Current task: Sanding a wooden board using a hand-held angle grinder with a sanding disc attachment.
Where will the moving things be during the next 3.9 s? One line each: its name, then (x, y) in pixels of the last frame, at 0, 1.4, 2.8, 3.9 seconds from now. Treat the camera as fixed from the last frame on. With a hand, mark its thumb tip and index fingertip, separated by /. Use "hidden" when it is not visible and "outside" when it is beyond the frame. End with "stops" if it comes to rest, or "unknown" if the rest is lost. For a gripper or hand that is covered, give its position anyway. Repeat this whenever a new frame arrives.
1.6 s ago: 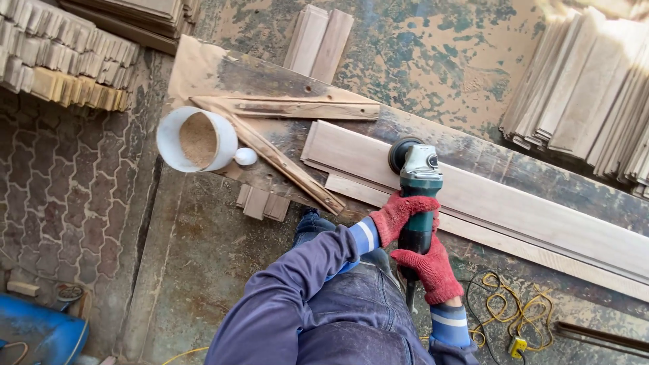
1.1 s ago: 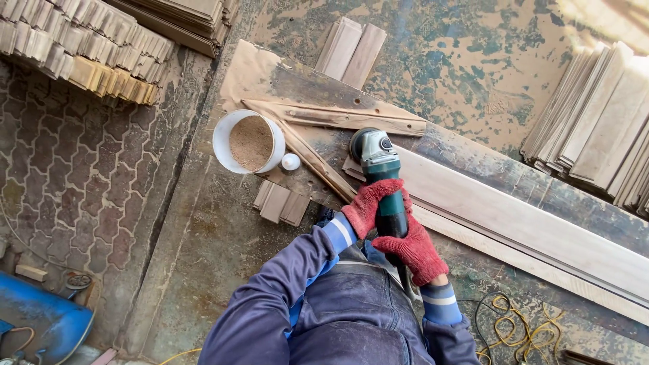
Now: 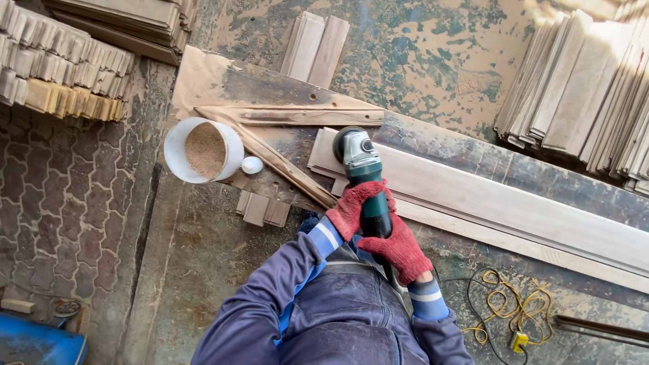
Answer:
teal angle grinder with sanding disc: (368, 186) (351, 199) (384, 189) (401, 200)
left hand: (388, 185)/(388, 181) (373, 201)/(375, 194) (401, 195)/(399, 189) (413, 210)/(417, 204)
right hand: (351, 245)/(372, 229) (338, 263)/(358, 240) (363, 257)/(382, 242) (384, 262)/(392, 251)

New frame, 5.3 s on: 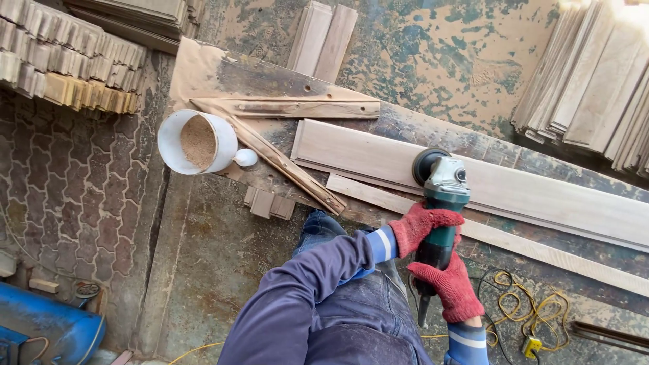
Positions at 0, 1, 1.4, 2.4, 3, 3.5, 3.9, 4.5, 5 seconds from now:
teal angle grinder with sanding disc: (442, 211) (363, 175) (376, 179) (476, 231) (412, 219) (402, 216) (457, 226) (375, 201) (460, 225)
left hand: (457, 221)/(458, 218) (384, 177)/(387, 172) (389, 187)/(393, 184) (490, 246)/(489, 242) (426, 234)/(432, 225) (428, 227)/(424, 219) (472, 241)/(466, 234) (392, 207)/(398, 201) (475, 239)/(475, 235)
right hand: (414, 268)/(423, 260) (349, 241)/(374, 226) (359, 245)/(374, 233) (437, 287)/(444, 278) (393, 284)/(404, 265) (380, 278)/(397, 260) (412, 283)/(430, 272) (367, 268)/(383, 246) (427, 282)/(434, 272)

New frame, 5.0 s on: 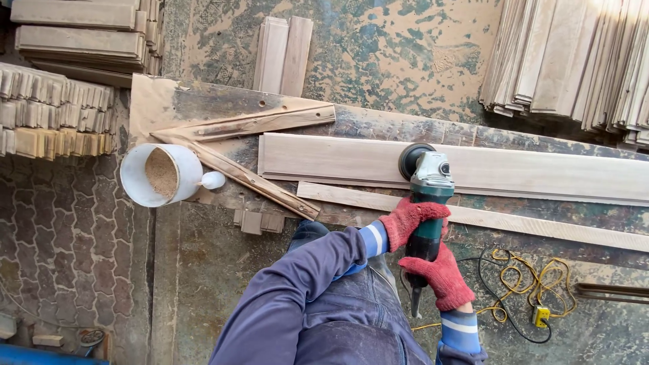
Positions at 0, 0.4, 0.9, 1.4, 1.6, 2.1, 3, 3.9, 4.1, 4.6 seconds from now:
teal angle grinder with sanding disc: (429, 202) (376, 207) (404, 212) (417, 200) (461, 212) (376, 188) (391, 196) (388, 187) (402, 194) (318, 177)
left hand: (443, 213)/(444, 209) (387, 219)/(393, 208) (418, 222)/(418, 216) (436, 206)/(435, 202) (479, 221)/(470, 214) (393, 188)/(396, 188) (402, 204)/(406, 203) (403, 194)/(403, 191) (419, 200)/(415, 195) (329, 177)/(336, 172)
right hand: (405, 263)/(413, 253) (364, 273)/(374, 250) (380, 273)/(394, 259) (391, 261)/(408, 246) (425, 267)/(441, 257) (365, 254)/(381, 235) (372, 258)/(380, 248) (362, 245)/(377, 234) (375, 244)/(390, 239) (335, 215)/(347, 204)

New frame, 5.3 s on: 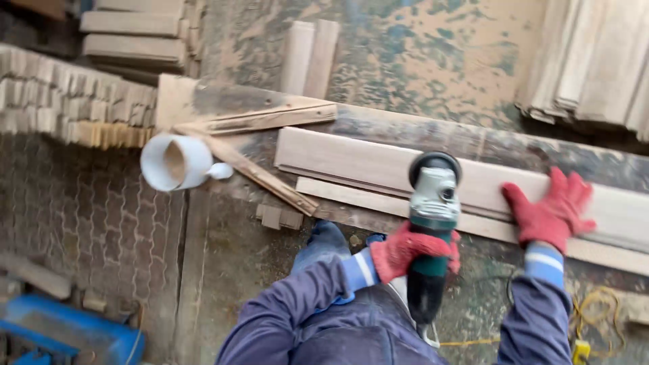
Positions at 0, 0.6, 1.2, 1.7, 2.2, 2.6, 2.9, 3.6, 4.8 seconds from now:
teal angle grinder with sanding disc: (432, 228) (395, 220) (390, 220) (345, 212) (300, 196) (362, 202) (322, 200) (436, 223) (472, 243)
left hand: (442, 252)/(455, 238) (406, 234)/(413, 224) (398, 231)/(405, 229) (350, 220)/(358, 214) (314, 198)/(324, 193) (373, 210)/(377, 203) (337, 205)/(344, 202) (452, 230)/(452, 222) (476, 247)/(481, 245)
right hand: (502, 186)/(552, 168) (415, 276)/(405, 255) (370, 269)/(382, 258) (332, 262)/(343, 251) (281, 246)/(305, 227) (335, 253)/(355, 244) (311, 255)/(331, 226) (415, 272)/(432, 247) (434, 285)/(452, 277)

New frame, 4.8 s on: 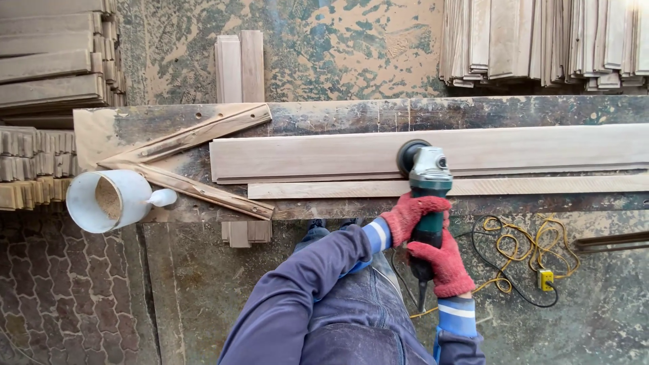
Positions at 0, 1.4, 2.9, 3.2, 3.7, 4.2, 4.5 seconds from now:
teal angle grinder with sanding disc: (429, 198) (398, 176) (469, 174) (424, 169) (426, 172) (444, 172) (473, 172)
left hand: (434, 201)/(439, 199) (423, 176)/(415, 173) (489, 178)/(478, 173) (451, 169)/(438, 166) (465, 169)/(444, 168) (473, 172)/(458, 169) (491, 177)/(482, 175)
right hand: (403, 246)/(419, 234) (387, 227)/(402, 210) (451, 226)/(462, 211) (422, 223)/(431, 203) (425, 225)/(432, 205) (435, 223)/(444, 208) (449, 224)/(461, 209)

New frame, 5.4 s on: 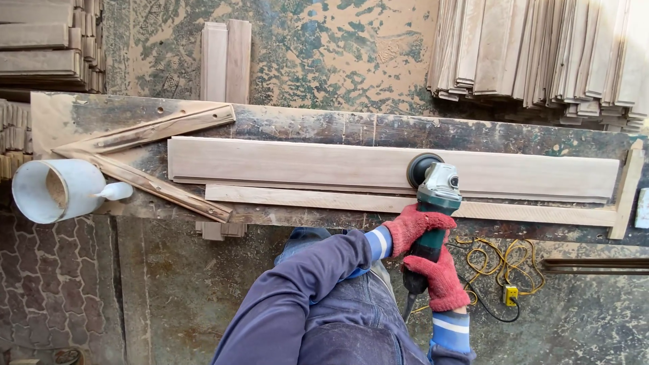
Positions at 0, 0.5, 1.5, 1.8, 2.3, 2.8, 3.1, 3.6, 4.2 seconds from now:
teal angle grinder with sanding disc: (434, 211) (342, 203) (431, 220) (363, 211) (264, 196) (388, 208) (297, 191) (345, 190) (390, 206)
left hand: (448, 224)/(448, 221) (364, 207)/(360, 199) (445, 232)/(443, 230) (373, 224)/(377, 219) (277, 200)/(288, 191) (402, 215)/(401, 208) (313, 191)/(320, 186) (372, 195)/(368, 184) (402, 215)/(404, 212)
right hand: (411, 262)/(413, 247) (333, 262)/(348, 236) (408, 271)/(411, 254) (351, 270)/(357, 249) (257, 259)/(276, 200) (359, 258)/(378, 244) (284, 249)/(304, 225) (330, 244)/(347, 223) (375, 258)/(380, 242)

